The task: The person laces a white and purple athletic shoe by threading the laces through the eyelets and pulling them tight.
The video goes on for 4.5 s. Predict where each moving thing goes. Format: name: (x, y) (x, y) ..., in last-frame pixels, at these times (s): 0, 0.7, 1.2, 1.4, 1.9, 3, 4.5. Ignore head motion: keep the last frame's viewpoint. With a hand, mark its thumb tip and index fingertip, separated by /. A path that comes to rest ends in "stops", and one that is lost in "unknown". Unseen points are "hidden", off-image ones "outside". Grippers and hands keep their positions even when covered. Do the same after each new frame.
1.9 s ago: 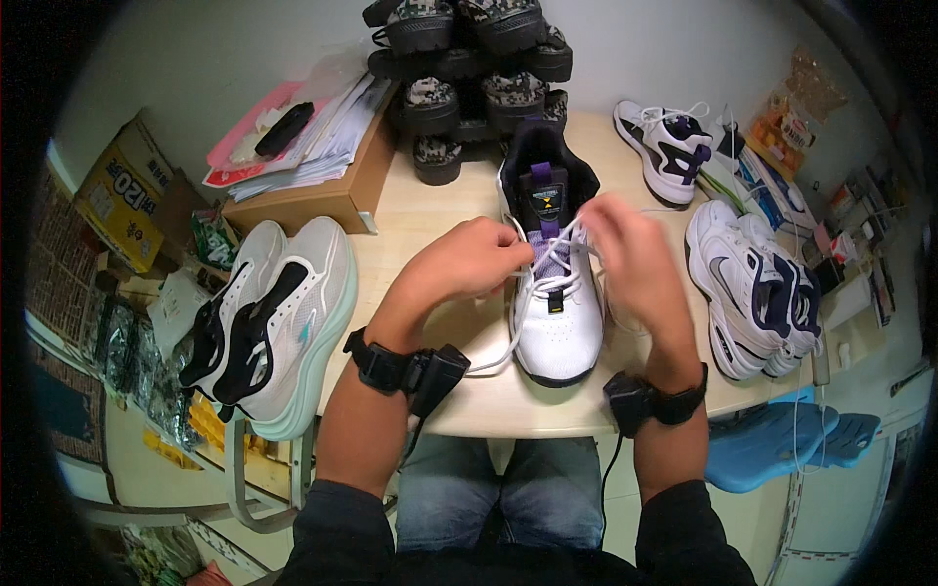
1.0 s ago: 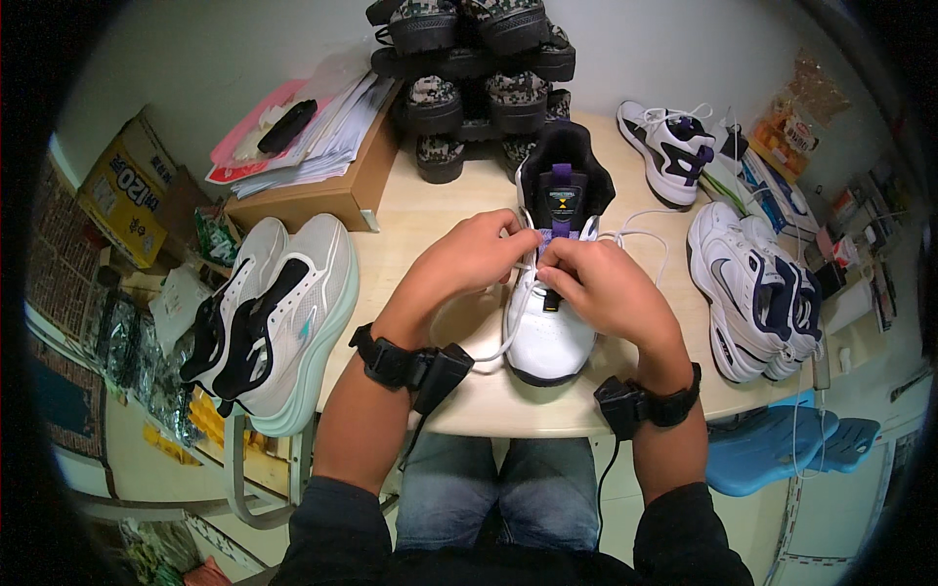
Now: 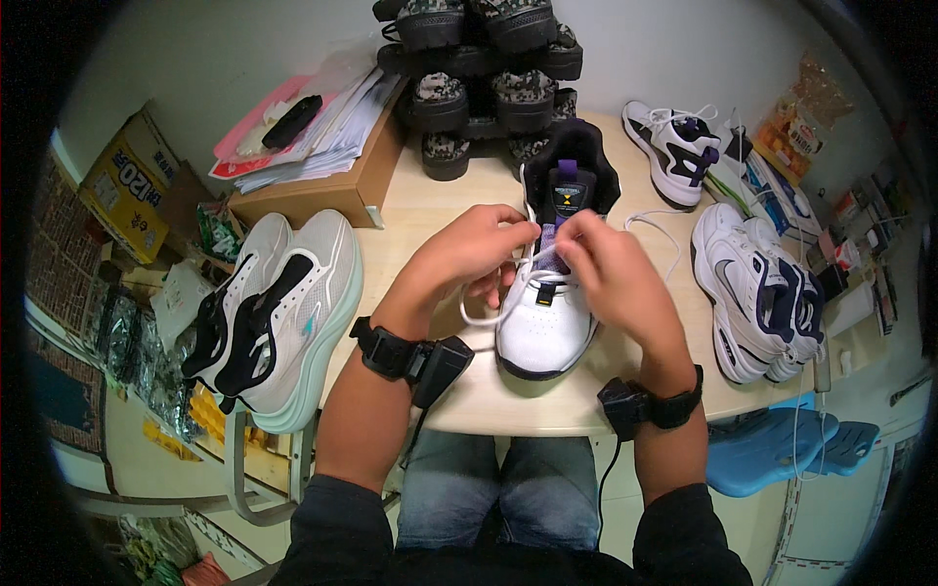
left hand: (536, 227)/(532, 241) (515, 260)/(531, 236) (505, 251)/(507, 257) (506, 257)/(499, 260) (515, 251)/(513, 257) (526, 262)/(527, 250) (533, 260)/(525, 268)
right hand: (566, 240)/(569, 233) (562, 264)/(562, 249) (561, 253)/(566, 254) (563, 250)/(568, 260) (565, 234)/(582, 262) (570, 255)/(571, 243) (560, 254)/(566, 259)

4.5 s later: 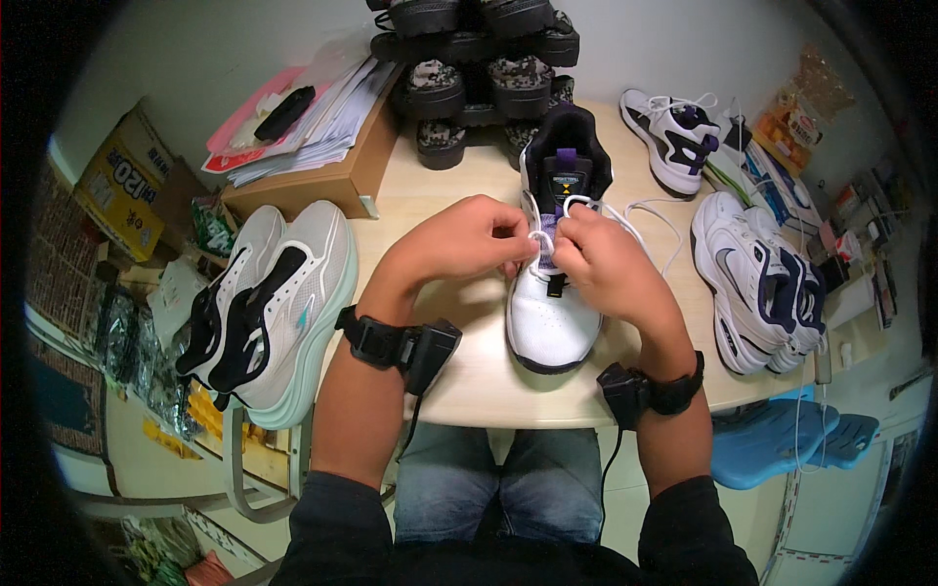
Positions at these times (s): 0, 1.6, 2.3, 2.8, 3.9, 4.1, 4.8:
left hand: (530, 248)/(521, 256) (518, 256)/(518, 245) (520, 257)/(524, 246) (519, 265)/(523, 249) (526, 245)/(530, 232) (526, 245)/(532, 230) (510, 254)/(509, 239)
right hand: (557, 242)/(563, 247) (546, 247)/(553, 246) (557, 242)/(560, 240) (551, 249)/(554, 248) (556, 233)/(550, 238) (557, 235)/(550, 239) (540, 256)/(544, 250)

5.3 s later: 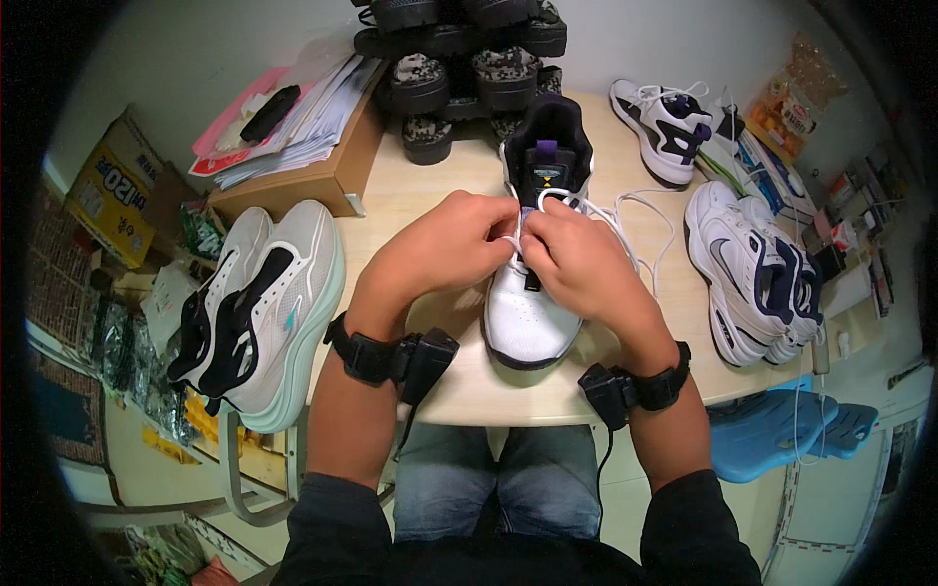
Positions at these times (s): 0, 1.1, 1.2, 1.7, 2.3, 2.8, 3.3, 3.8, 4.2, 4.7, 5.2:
white shoelace: (517, 252) (529, 257) (528, 257) (511, 251) (509, 255) (505, 255) (506, 255) (507, 252) (508, 253) (524, 254) (544, 233)
left hand: (509, 246)/(497, 234) (507, 254)/(517, 242) (507, 253)/(515, 240) (505, 226)/(488, 243) (491, 233)/(498, 250) (496, 235)/(498, 251) (489, 234)/(495, 248) (498, 240)/(500, 248) (499, 240)/(497, 247) (487, 250)/(506, 212) (517, 247)/(518, 236)
right hand: (528, 233)/(536, 238) (539, 212)/(543, 228) (536, 218)/(538, 223) (522, 242)/(519, 234) (522, 235)/(523, 238) (521, 247)/(522, 243) (519, 241)/(525, 241) (517, 246)/(522, 243) (517, 248)/(527, 242) (536, 245)/(539, 241) (586, 201)/(577, 191)

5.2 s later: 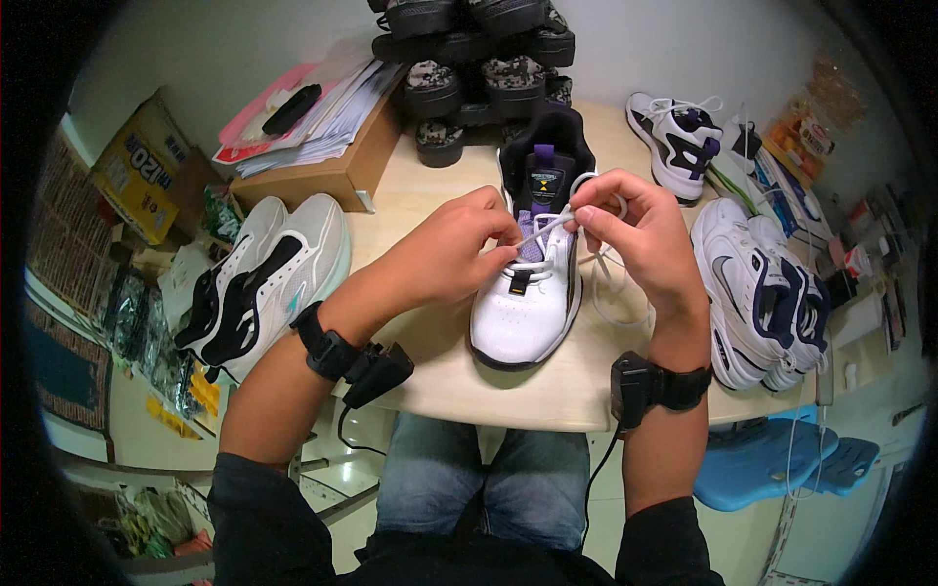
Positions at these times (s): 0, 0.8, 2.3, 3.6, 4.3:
white shoelace: (539, 239) (563, 231) (544, 259) (548, 184) (581, 314)
left hand: (513, 251)/(516, 241) (451, 70)/(452, 106) (436, 211)/(407, 220) (254, 144)/(311, 218) (562, 248)/(559, 233)
right hand: (580, 208)/(572, 199) (635, 172)/(624, 152) (622, 174)/(607, 170) (609, 172)/(600, 172) (712, 152)/(649, 128)

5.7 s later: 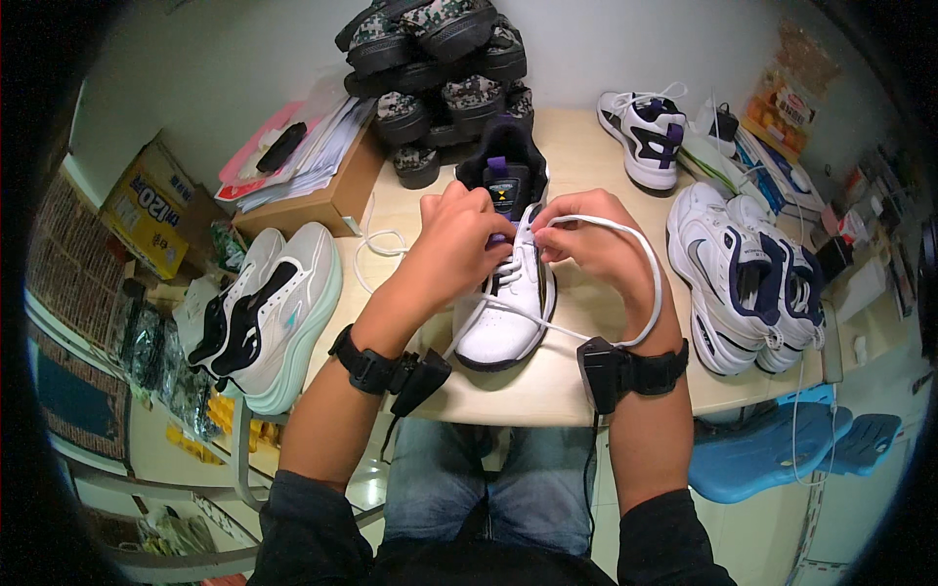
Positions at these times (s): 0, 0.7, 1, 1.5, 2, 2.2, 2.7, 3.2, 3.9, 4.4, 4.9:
white shoelace: (522, 303) (524, 301) (521, 303) (514, 302) (518, 302) (521, 301) (523, 300) (522, 302) (516, 300) (487, 262) (496, 258)
left hand: (504, 248)/(511, 236) (517, 244)/(512, 237) (510, 246)/(507, 242) (507, 250)/(513, 235) (513, 251)/(519, 236) (517, 248)/(521, 236) (521, 248)/(525, 235) (518, 249)/(525, 232) (515, 245)/(517, 231) (361, 227)/(359, 223) (475, 241)/(468, 234)
right hand: (541, 231)/(536, 233) (538, 226)/(535, 222) (534, 199)/(524, 213) (539, 226)/(527, 219) (543, 237)/(539, 226) (539, 236)/(539, 226) (550, 239)/(542, 228) (542, 240)/(534, 223) (526, 230)/(527, 224) (535, 206)/(533, 215) (539, 229)/(536, 227)

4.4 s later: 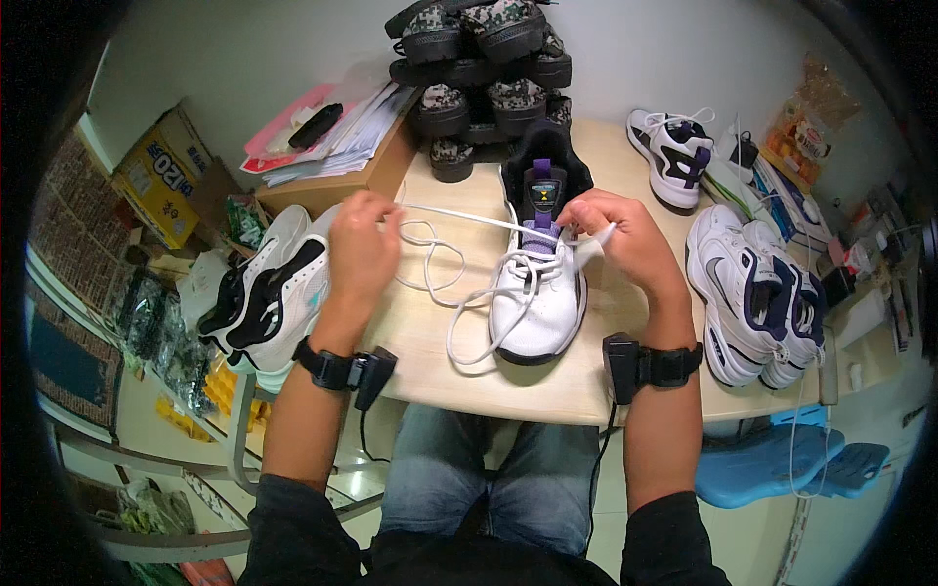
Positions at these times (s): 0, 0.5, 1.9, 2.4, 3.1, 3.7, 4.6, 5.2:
white shoelace: (519, 259) (529, 257) (540, 258) (533, 255) (531, 251) (563, 266) (578, 267) (575, 262)
left hand: (396, 213)/(393, 209) (510, 238)/(502, 231) (516, 232)/(503, 229) (469, 220)/(460, 233) (445, 225)/(437, 236) (556, 251)/(560, 240) (575, 252)/(576, 243) (561, 241)/(563, 239)
right hand: (572, 210)/(567, 219) (573, 233)/(569, 231) (578, 257)/(585, 250) (575, 263)/(584, 255) (580, 247)/(583, 235) (584, 247)/(583, 237) (599, 251)/(601, 237) (596, 248)/(603, 244)

